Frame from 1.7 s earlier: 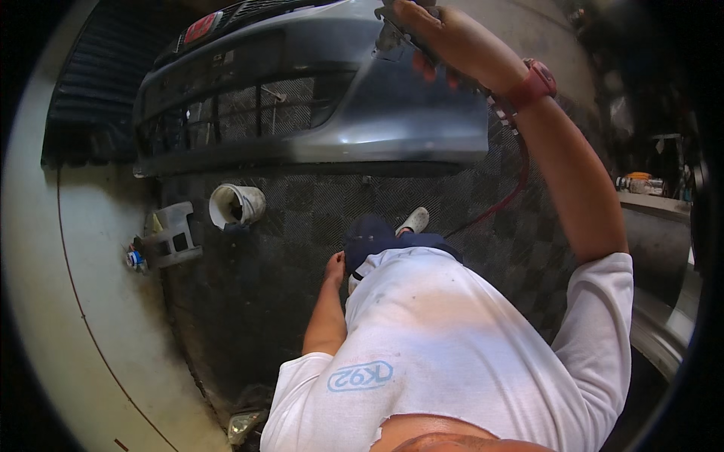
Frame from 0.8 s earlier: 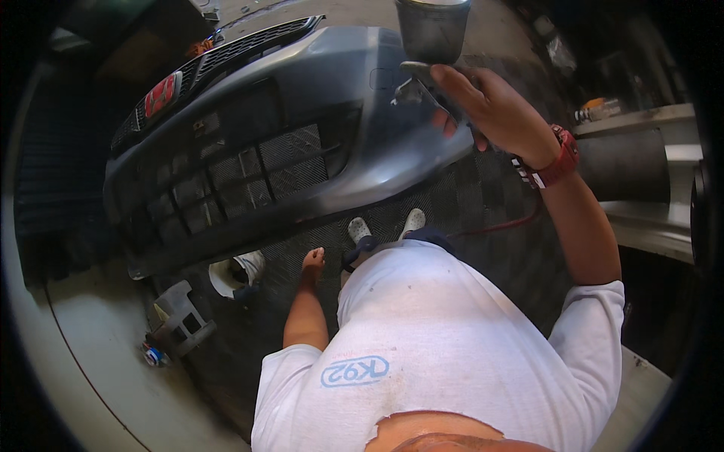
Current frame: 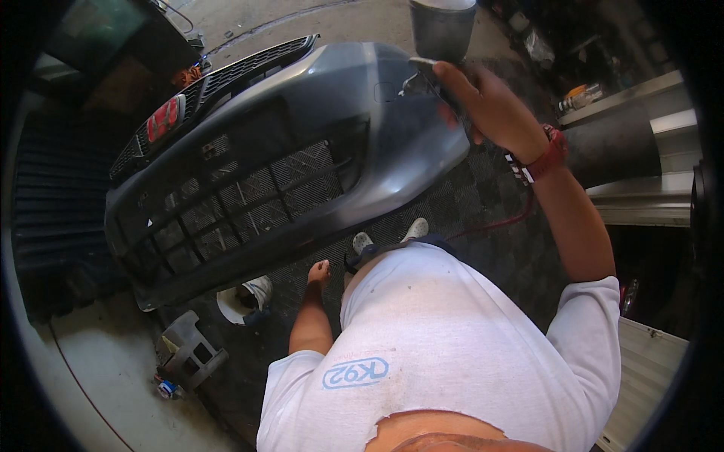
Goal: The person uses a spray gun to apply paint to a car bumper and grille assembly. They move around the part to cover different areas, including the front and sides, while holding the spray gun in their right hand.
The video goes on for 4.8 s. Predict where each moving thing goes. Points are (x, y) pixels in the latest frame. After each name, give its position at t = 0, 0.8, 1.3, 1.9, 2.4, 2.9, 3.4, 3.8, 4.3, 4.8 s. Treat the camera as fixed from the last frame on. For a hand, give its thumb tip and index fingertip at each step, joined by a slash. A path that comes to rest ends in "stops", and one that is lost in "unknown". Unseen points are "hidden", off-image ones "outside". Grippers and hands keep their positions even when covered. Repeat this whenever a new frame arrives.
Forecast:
metal paint spray gun: (430, 68) (408, 58) (417, 92) (423, 80) (433, 53) (410, 68) (399, 87) (437, 79) (543, 88) (509, 83)
red air hose: (520, 217) (508, 213) (507, 230) (514, 220) (508, 213) (514, 220) (509, 225) (516, 226) (544, 202) (544, 157)
left hand: (327, 259)/(327, 262) (325, 260)/(324, 262) (324, 263)/(324, 265) (327, 258)/(326, 261) (329, 259)/(328, 262) (328, 260)/(327, 264) (330, 261)/(330, 265) (329, 259)/(328, 261) (327, 273)/(330, 276) (403, 262)/(393, 266)
right hand: (436, 67)/(440, 100) (419, 57)/(426, 91) (432, 91)/(422, 122) (436, 78)/(421, 100) (441, 44)/(431, 74) (427, 60)/(411, 91) (414, 85)/(399, 110) (451, 77)/(437, 95) (554, 88)/(534, 93) (516, 83)/(499, 90)

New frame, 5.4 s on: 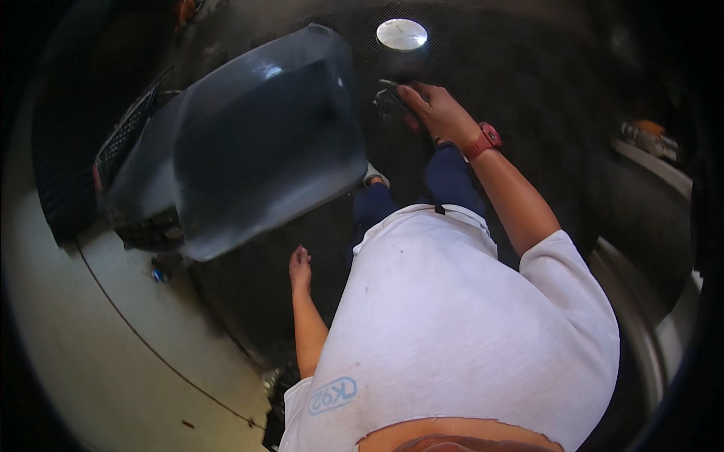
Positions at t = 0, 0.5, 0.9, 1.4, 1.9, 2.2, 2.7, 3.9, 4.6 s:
metal paint spray gun: (395, 88) (393, 55) (387, 54) (386, 56) (380, 34) (381, 32) (385, 50) (385, 17) outside
left hand: (305, 251)/(304, 249) (393, 270)/(387, 268) (397, 268)/(391, 266) (399, 269)/(394, 269) (400, 265)/(393, 265) (404, 266)/(398, 266) (402, 261)/(394, 262) (401, 261)/(394, 263) (406, 265)/(399, 266)
right hand: (402, 90)/(401, 100) (400, 61)/(398, 69) (394, 58)/(397, 72) (396, 63)/(399, 75) (387, 40)/(388, 53) (386, 38)/(390, 52) (394, 53)/(397, 67) (390, 18)/(391, 38) outside

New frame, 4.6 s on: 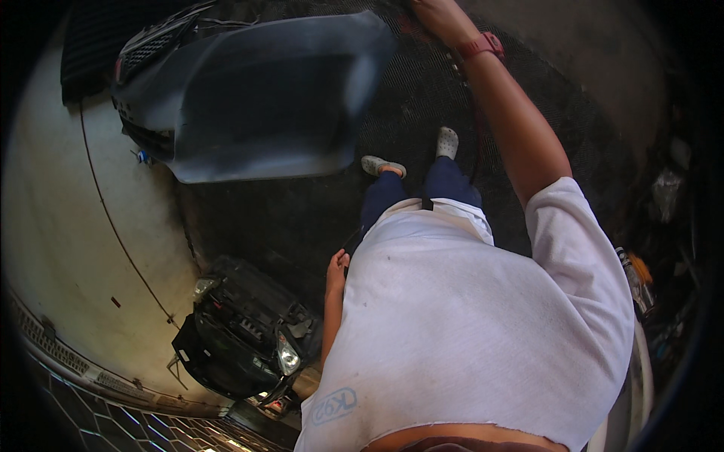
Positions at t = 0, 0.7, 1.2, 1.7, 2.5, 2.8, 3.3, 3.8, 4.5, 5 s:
metal paint spray gun: (407, 6) outside (426, 7) (431, 7) (430, 7) (426, 6) (429, 8) (418, 5) (427, 7) (405, 6)
red air hose: (480, 141) (477, 125) (478, 135) (478, 134) (481, 136) (486, 138) (484, 141) (478, 136) (482, 142) (470, 131)
right hand: outside/(410, 11) outside outside/(420, 17) outside/(428, 21) outside/(429, 20) (428, 2)/(425, 23) (431, 3)/(431, 27) outside/(420, 18) outside/(427, 24) outside/(408, 15)

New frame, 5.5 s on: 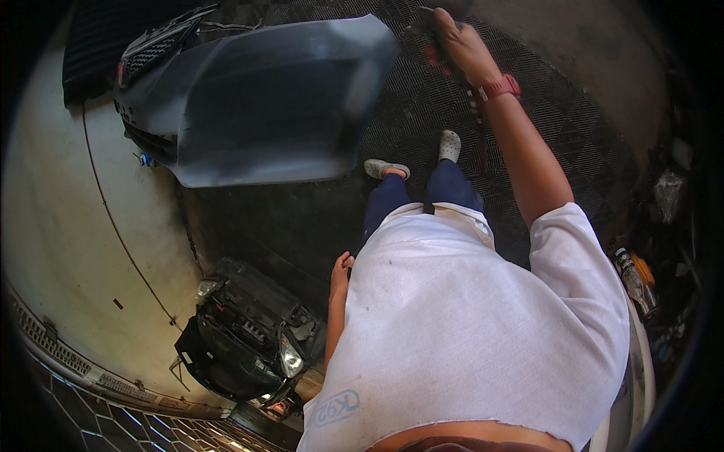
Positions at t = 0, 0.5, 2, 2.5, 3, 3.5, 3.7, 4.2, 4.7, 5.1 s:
metal paint spray gun: (434, 17) (435, 16) (399, 13) (419, 10) (434, 8) (420, 20) (423, 18) (434, 55) (410, 106) (430, 75)
red air hose: (485, 156) (490, 151) (476, 124) (477, 118) (469, 116) (485, 148) (475, 139) (497, 177) (486, 188) (478, 195)
right hand: (438, 11)/(428, 36) (437, 8)/(433, 31) outside/(395, 12) outside outside/(430, 7) outside/(423, 33) outside/(423, 21) (433, 69)/(433, 80) (413, 117)/(416, 123) (426, 92)/(431, 98)

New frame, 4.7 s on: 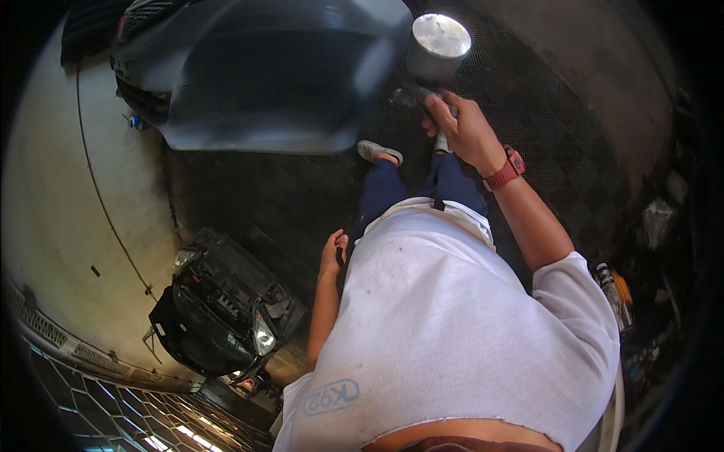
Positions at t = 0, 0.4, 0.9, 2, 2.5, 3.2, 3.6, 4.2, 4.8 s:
metal paint spray gun: (425, 86) (451, 59) (447, 76) (374, 177) (370, 190) (376, 188) (357, 203) (283, 200) (328, 199)
red air hose: (492, 179) (483, 186) (471, 194) (383, 265) (377, 277) (400, 245) (369, 251) (308, 248) (307, 240)
left hand: (346, 235)/(341, 230) (349, 242)/(345, 237) (344, 236)/(341, 230) (330, 272)/(332, 268) (321, 270)/(325, 268) (289, 241)/(289, 236) (265, 232)/(267, 227) (258, 241)/(262, 237) (257, 238)/(260, 234)
right hand: (429, 97)/(428, 105) (444, 74)/(446, 83) (437, 92)/(438, 95) (368, 187)/(369, 174) (366, 205)/(367, 193) (365, 199)/(370, 196) (343, 209)/(352, 200) (275, 211)/(285, 198) (316, 204)/(322, 192)

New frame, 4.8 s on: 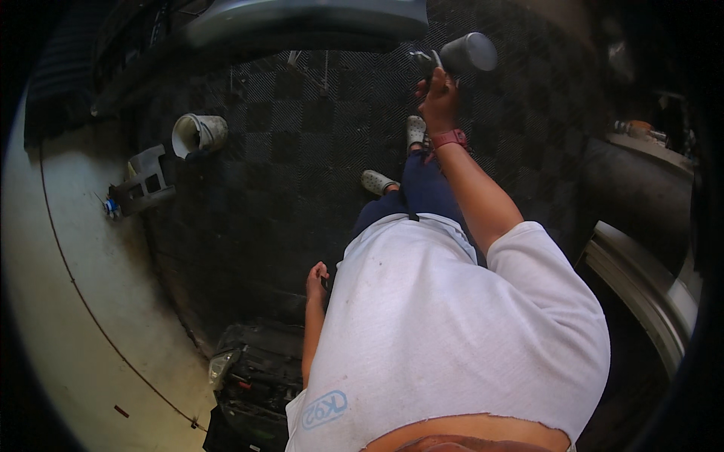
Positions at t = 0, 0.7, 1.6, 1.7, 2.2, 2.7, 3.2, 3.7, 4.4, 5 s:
metal paint spray gun: (443, 62) (445, 40) (489, 29) (490, 30) outside outside outside outside outside outside
red air hose: (430, 156) (445, 156) (493, 136) (499, 132) (505, 100) (489, 79) (525, 96) (524, 73) (426, 43) (391, 102)
left hand: (321, 262)/(321, 260) (319, 252)/(317, 250) (322, 237)/(319, 235) (321, 233)/(317, 232) (328, 221)/(325, 220) (337, 213)/(334, 214) (338, 208)/(333, 209) (336, 203)/(331, 204) (325, 201)/(323, 202) (271, 195)/(275, 197)
right hand: (434, 70)/(425, 74) (445, 47)/(430, 54) (494, 27)/(479, 45) (497, 25)/(483, 44) outside/(453, 15) outside outside/(480, 9) outside outside outside

